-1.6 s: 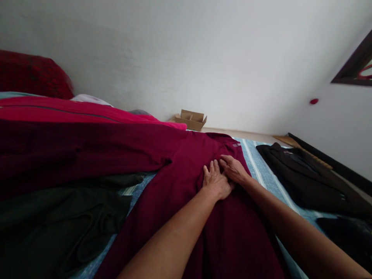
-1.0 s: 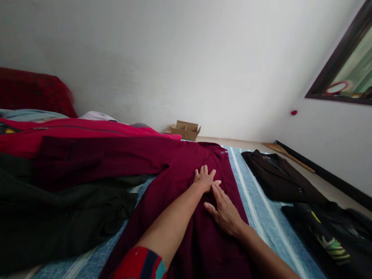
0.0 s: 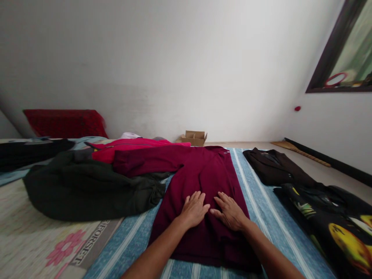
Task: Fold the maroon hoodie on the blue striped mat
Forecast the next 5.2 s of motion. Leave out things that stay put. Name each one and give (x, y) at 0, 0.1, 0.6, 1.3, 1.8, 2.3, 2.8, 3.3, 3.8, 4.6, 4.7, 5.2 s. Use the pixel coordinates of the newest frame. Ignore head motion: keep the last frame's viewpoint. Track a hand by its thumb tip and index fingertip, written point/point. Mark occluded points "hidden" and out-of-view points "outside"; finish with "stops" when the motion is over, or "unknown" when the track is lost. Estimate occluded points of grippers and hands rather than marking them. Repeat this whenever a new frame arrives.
left hand: (208, 205)/(205, 195) (205, 209)/(202, 198) (176, 213)/(174, 204) (167, 219)/(161, 215) (163, 222)/(166, 216) (162, 222)/(167, 218) (162, 220)/(166, 202) (183, 226)/(186, 216) (181, 228)/(184, 217) (182, 222)/(182, 220) (182, 221)/(181, 222) (183, 212)/(180, 218)
right hand: (210, 210)/(214, 198) (211, 210)/(214, 198) (212, 210)/(215, 198) (214, 212)/(216, 199) (214, 212)/(216, 202) (182, 264)/(179, 249) (190, 232)/(185, 238) (192, 221)/(189, 222) (186, 222)/(185, 223) outside outside (179, 251)/(188, 223)

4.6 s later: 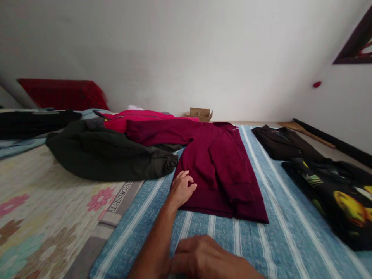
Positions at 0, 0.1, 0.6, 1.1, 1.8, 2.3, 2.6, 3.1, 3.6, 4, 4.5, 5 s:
left hand: (194, 185)/(193, 184) (193, 184)/(192, 185) (194, 177)/(191, 182) (193, 177)/(191, 182) (193, 178)/(191, 183) (190, 181)/(191, 184) (188, 183)/(191, 184) (185, 183)/(189, 183) (184, 181)/(188, 181) (177, 174)/(178, 173) (180, 167)/(176, 170) (186, 171)/(182, 173)
right hand: (184, 272)/(174, 277) (192, 230)/(184, 228) (194, 205)/(200, 185) (194, 201)/(199, 188) (199, 201)/(200, 201) (198, 205)/(199, 205) (197, 209)/(197, 206) (195, 196)/(202, 180) (192, 200)/(194, 183) stops

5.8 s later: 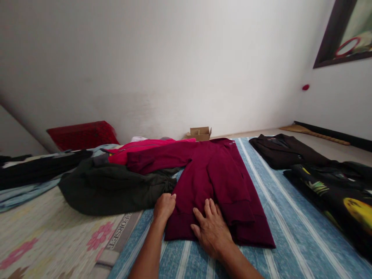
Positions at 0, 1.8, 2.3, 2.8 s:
maroon hoodie: (210, 177) (208, 174) (207, 173) (204, 167)
left hand: (174, 195)/(174, 202) (230, 167)/(222, 160) (230, 169)/(223, 161) (229, 170)/(223, 162)

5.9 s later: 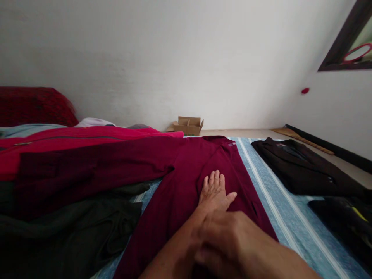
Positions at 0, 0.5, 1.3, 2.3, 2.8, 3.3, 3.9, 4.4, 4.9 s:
left hand: (233, 193)/(223, 175) (230, 193)/(226, 175) (221, 184)/(208, 174) (211, 181)/(194, 174) (208, 178)/(190, 172) unknown
right hand: (206, 229)/(193, 231) (219, 189)/(219, 174) (219, 194)/(220, 180) (219, 198)/(219, 184) (217, 193)/(221, 179) stops

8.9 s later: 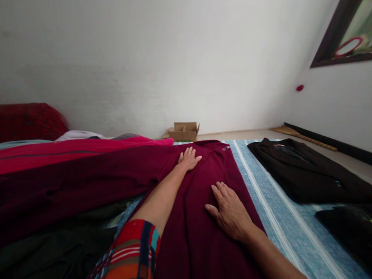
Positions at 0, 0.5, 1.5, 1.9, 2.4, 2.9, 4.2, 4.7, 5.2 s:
maroon hoodie: (188, 195) (186, 196) (185, 203) (187, 208) (187, 208) (188, 210) (185, 212) (193, 263) (202, 246)
left hand: (199, 156)/(193, 150) (198, 159)/(189, 155) (190, 178)/(181, 171) (186, 186)/(176, 178) (180, 191)/(172, 182) (179, 203)/(170, 190) (7, 214)/(13, 210) (160, 146)/(172, 139) unknown

